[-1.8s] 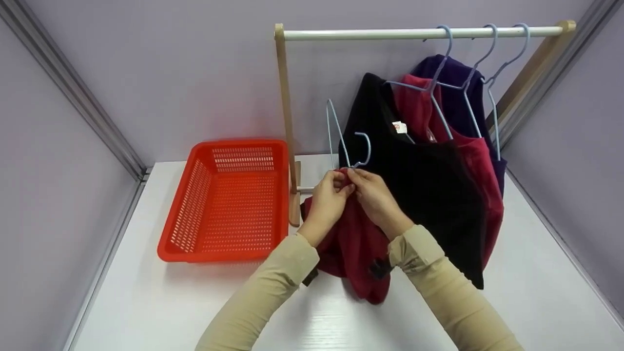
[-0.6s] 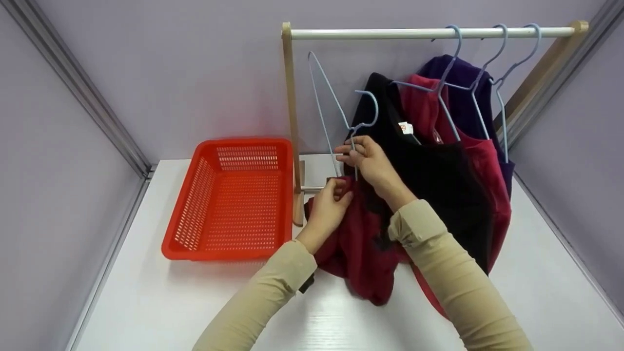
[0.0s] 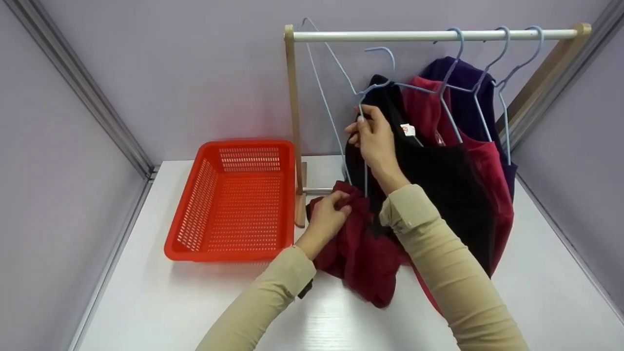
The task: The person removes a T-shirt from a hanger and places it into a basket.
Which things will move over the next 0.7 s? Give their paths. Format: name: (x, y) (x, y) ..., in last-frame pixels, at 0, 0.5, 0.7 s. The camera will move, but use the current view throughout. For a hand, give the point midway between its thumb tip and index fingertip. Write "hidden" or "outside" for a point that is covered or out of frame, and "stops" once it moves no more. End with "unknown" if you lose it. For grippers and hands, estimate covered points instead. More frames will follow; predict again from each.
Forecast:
left hand: (350, 201) (340, 211) (336, 213)
right hand: (357, 113) (358, 99) (353, 100)

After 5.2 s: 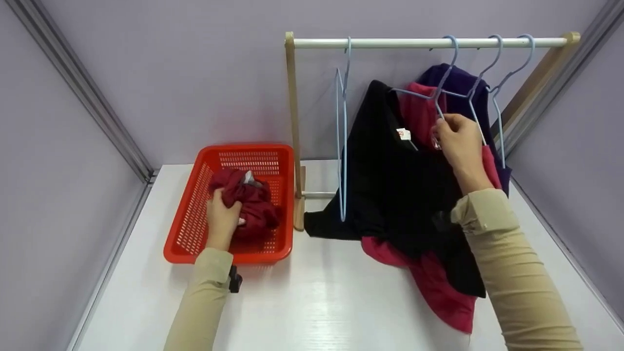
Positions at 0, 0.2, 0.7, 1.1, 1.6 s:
dark red T-shirt: (248, 203) (250, 209) (249, 214) stops
left hand: (234, 194) (243, 201) (247, 212) (246, 213) (230, 199)

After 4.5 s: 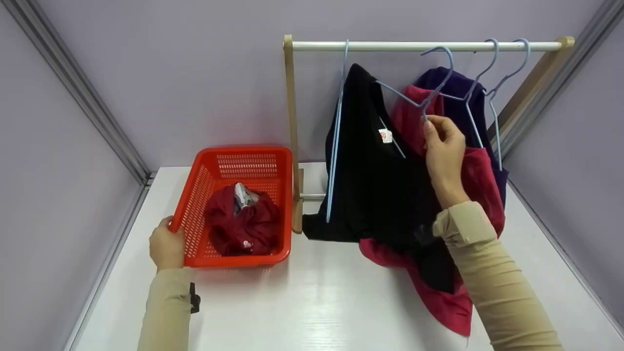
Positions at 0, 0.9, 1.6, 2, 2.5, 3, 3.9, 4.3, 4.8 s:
black T-shirt: (386, 185) (371, 197) (369, 209) (369, 211) stops
blue hanger: (421, 109) (405, 152) (401, 167) (398, 175) (393, 182) (390, 189) (389, 191) (403, 189) (410, 181)
left hand: (178, 222) (179, 222) (178, 221) (179, 221) (212, 191) (282, 177) (290, 173) (271, 170) (280, 182)
right hand: (423, 121) (406, 158) (402, 166) (400, 174) (395, 180) (391, 184) (392, 188) (405, 186) (414, 180)

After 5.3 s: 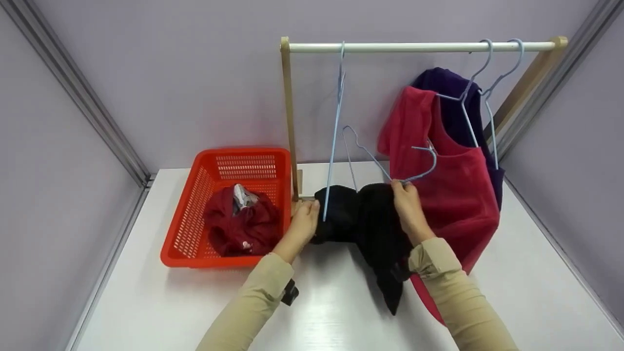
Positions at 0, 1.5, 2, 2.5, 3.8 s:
black T-shirt: (372, 224) (363, 246) stops
blue hanger: (390, 178) (362, 170) (381, 148) (403, 123) (395, 111)
left hand: (321, 201) (352, 212) (354, 220) (351, 231) (341, 239)
right hand: (391, 183) (356, 186) (379, 145) (401, 119) (385, 104)

